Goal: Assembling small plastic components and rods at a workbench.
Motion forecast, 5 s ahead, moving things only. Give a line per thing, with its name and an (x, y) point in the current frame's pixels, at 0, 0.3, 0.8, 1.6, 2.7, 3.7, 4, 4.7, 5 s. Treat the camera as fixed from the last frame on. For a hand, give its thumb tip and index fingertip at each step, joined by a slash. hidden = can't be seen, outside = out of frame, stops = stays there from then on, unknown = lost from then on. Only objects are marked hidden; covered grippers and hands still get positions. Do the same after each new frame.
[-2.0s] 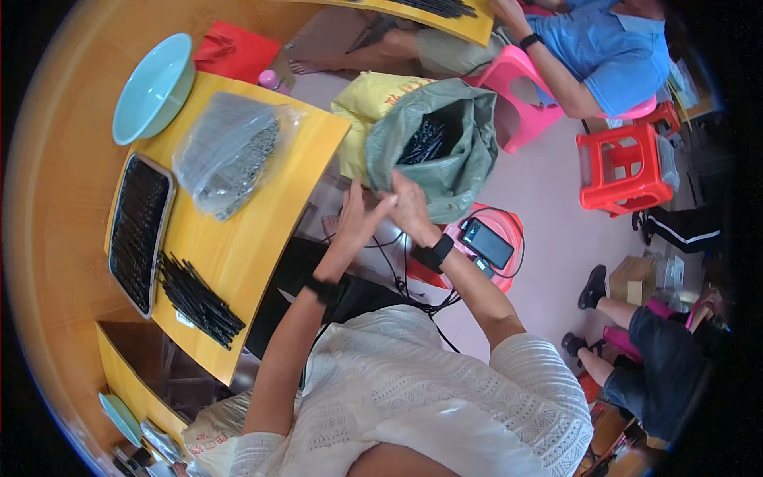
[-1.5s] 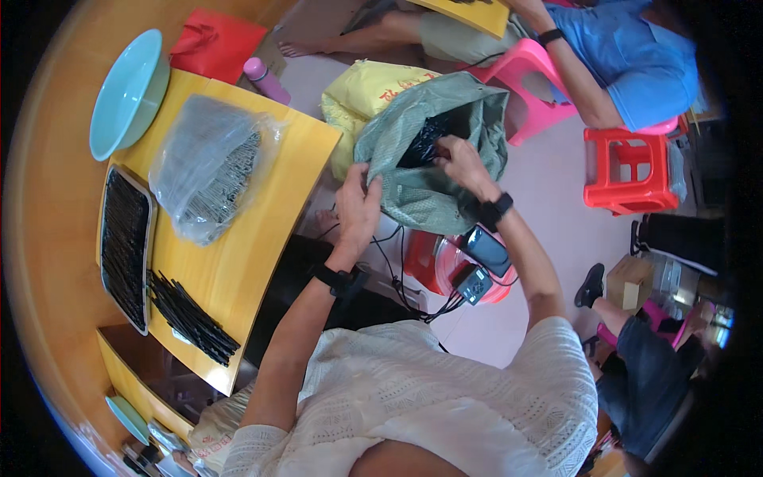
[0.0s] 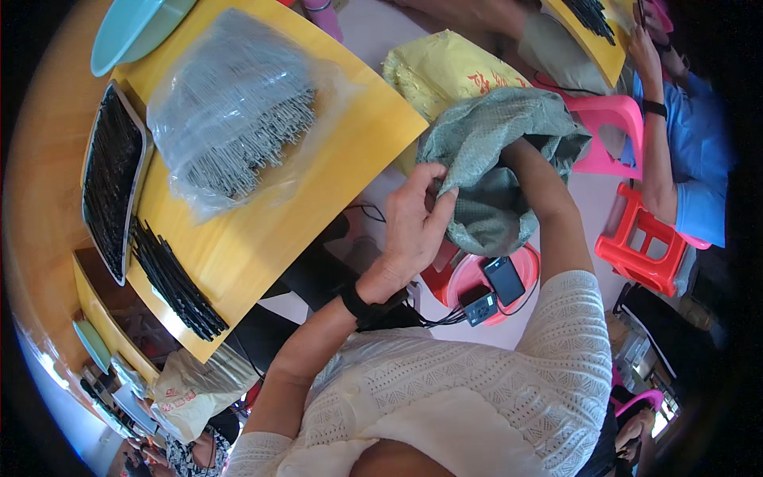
green woven sack: (495, 165) (495, 165) (492, 167) (506, 171) (508, 177) stops
bundle of black rods: hidden hidden hidden (528, 144) (581, 177) (420, 378) (388, 358) (128, 336) (100, 295)
left hand: (449, 193)/(441, 178) (451, 195)/(442, 180) (447, 194)/(438, 179) (453, 178)/(442, 166) (495, 284)/(493, 271) (502, 353)/(526, 287) (464, 347)/(509, 268) (171, 334)/(145, 290) (129, 303)/(111, 267)

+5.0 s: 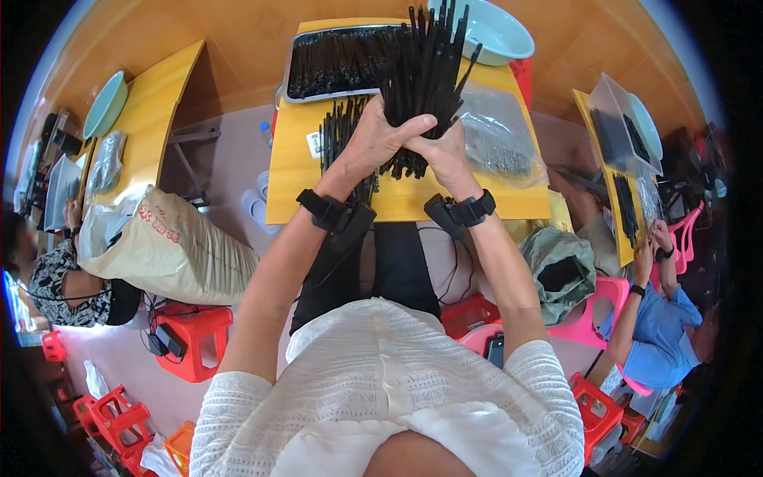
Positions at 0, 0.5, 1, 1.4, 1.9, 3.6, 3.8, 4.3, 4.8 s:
bundle of black rods: (422, 89) (440, 116) (429, 137) (438, 124) (443, 129) (395, 162) (384, 159) (395, 163) (395, 163)
left hand: (429, 119)/(426, 96) (449, 157)/(441, 113) (440, 168)/(421, 108) (453, 150)/(434, 112) (454, 161)/(434, 106) (354, 149)/(332, 133) (364, 171)/(329, 147) (342, 174)/(321, 153) (339, 174)/(323, 155)
right hand: (399, 137)/(407, 101) (413, 154)/(425, 125) (404, 173)/(408, 149) (407, 167)/(412, 138) (408, 170)/(415, 154) (406, 169)/(422, 145) (387, 171)/(405, 144) (444, 154)/(439, 156) (420, 181)/(425, 168)

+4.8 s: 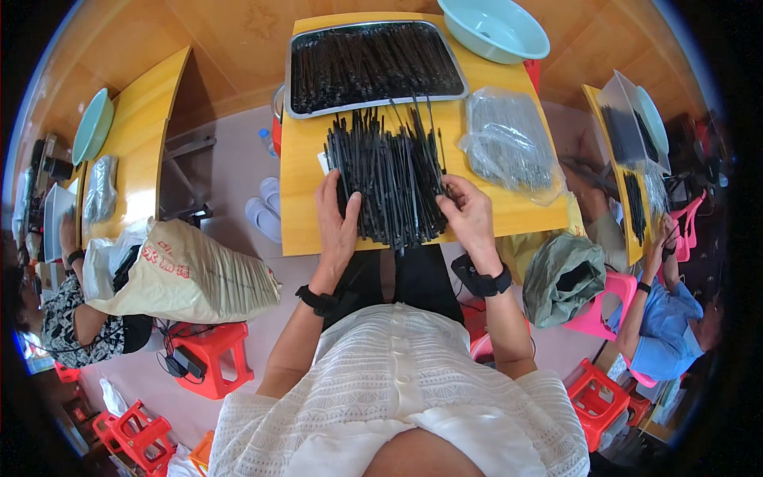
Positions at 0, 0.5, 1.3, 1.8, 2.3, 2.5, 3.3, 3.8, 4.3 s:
hinged black rod: (439, 161) (438, 158) (507, 151) (394, 199) (342, 199) (339, 199) (422, 214) (419, 216) (416, 217)
hinged black rod: hidden hidden (457, 173) (457, 173) (457, 160) (466, 169) (427, 133) (443, 145) (447, 173)
left hand: (355, 195)/(334, 173) (353, 195)/(334, 173) (350, 194)/(335, 172) (393, 228)/(404, 221) (352, 222)/(368, 225) (349, 223)/(365, 223) (419, 252)/(427, 255) (419, 247)/(428, 245) (418, 246)/(426, 249)
right hand: (439, 197)/(443, 183) (451, 189)/(448, 185) (538, 191)/(537, 180) (395, 252)/(400, 226) (472, 192)/(475, 184) (478, 203)/(481, 195) (419, 128)/(426, 133) (433, 119)/(439, 120) (438, 152)/(445, 159)

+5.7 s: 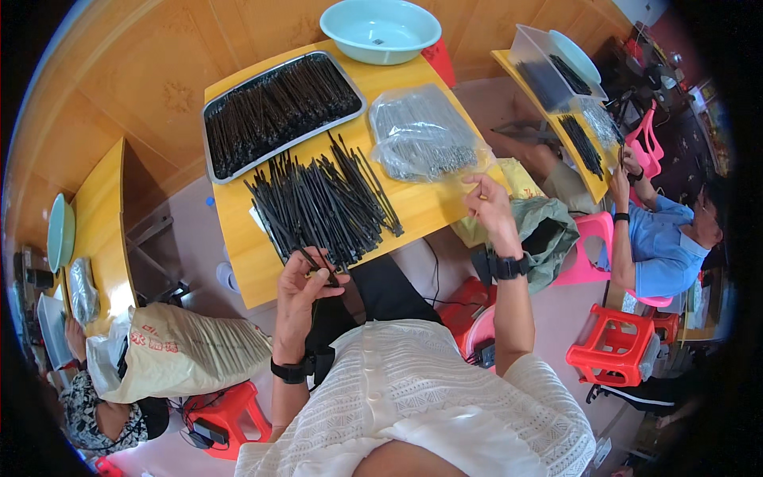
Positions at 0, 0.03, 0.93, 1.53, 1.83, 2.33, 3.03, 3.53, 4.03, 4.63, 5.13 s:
hinged black rod: (304, 250) (304, 252) (328, 259) (376, 244) (367, 238) (359, 240) (361, 257) (360, 257) (361, 256) (362, 258) (363, 264)
thin metal wire: hidden hidden hidden (431, 229) (417, 219) (424, 213) (392, 233) (392, 230) (393, 226) (395, 228) (384, 230)
left hand: (326, 271)/(325, 254) (328, 271)/(326, 255) (345, 281)/(345, 276) (382, 283)/(385, 277) (378, 282)/(385, 276) (374, 267)/(372, 263) (375, 276)/(371, 257) (377, 276)/(371, 245) (377, 276)/(374, 245) (380, 282)/(376, 252) (372, 273)/(373, 270)
right hand: (466, 199)/(464, 183) (466, 205)/(463, 189) (488, 262)/(488, 261) (416, 248)/(411, 245) (394, 260)/(388, 257) (408, 223)/(403, 223) (388, 242)/(383, 241) (388, 246)/(384, 247) (387, 250)/(380, 249) (388, 249)/(383, 250) (382, 255)/(378, 258)

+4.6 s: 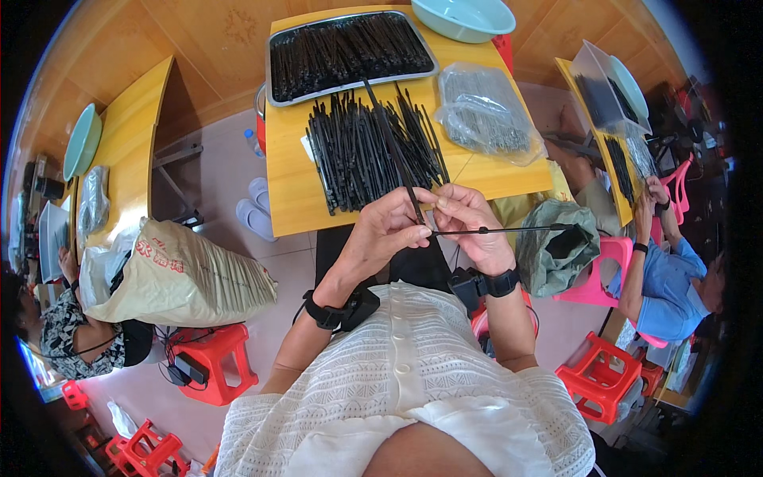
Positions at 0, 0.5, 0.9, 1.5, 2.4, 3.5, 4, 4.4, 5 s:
hinged black rod: (415, 203) (413, 210) (413, 205) (421, 191) (416, 194) (416, 190) (412, 190) (415, 189) (359, 160)
thin metal wire: (453, 181) (442, 180) (432, 165) (449, 176) (438, 179) hidden hidden hidden hidden
left hand: (429, 230)/(430, 200) (420, 222)/(420, 219) (412, 215)/(413, 215) (420, 222)/(417, 223) (412, 222)/(412, 222) (415, 211)/(418, 217) (413, 212)/(416, 212) (410, 209)/(414, 211) (381, 180)/(379, 171)
right hand: (443, 200)/(436, 201) (435, 204)/(430, 207) (466, 174)/(440, 182) (455, 167)/(440, 169) (437, 176)/(453, 135) (426, 185)/(435, 145) (423, 186)/(429, 146) (423, 184)/(440, 137) (396, 216)/(398, 188)

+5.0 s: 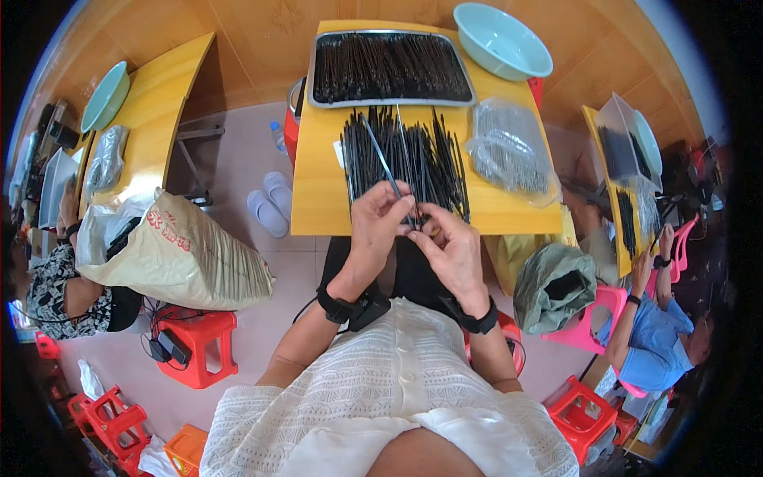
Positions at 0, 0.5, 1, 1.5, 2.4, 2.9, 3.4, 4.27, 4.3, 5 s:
hinged black rod: (459, 173) (459, 173) (459, 173) (459, 173) (459, 173) (459, 173) (466, 169) (480, 175) (480, 177) (494, 183)
left hand: (409, 199)/(408, 190) (387, 165)/(389, 164) (383, 156)/(390, 156) (322, 175)/(317, 170) (320, 175)/(318, 171) (315, 174)/(314, 169) (313, 174)/(312, 171) (307, 175)/(306, 168) (306, 175)/(304, 168) (465, 229)/(472, 229)
right hand: (416, 236)/(422, 210) (412, 236)/(410, 215) (425, 222)/(425, 204) (481, 107)/(486, 106) (496, 78)/(497, 85) (483, 220)/(483, 217) (472, 209)/(479, 209) (485, 215)/(489, 213) (488, 219)/(492, 216) (471, 233)/(470, 230)

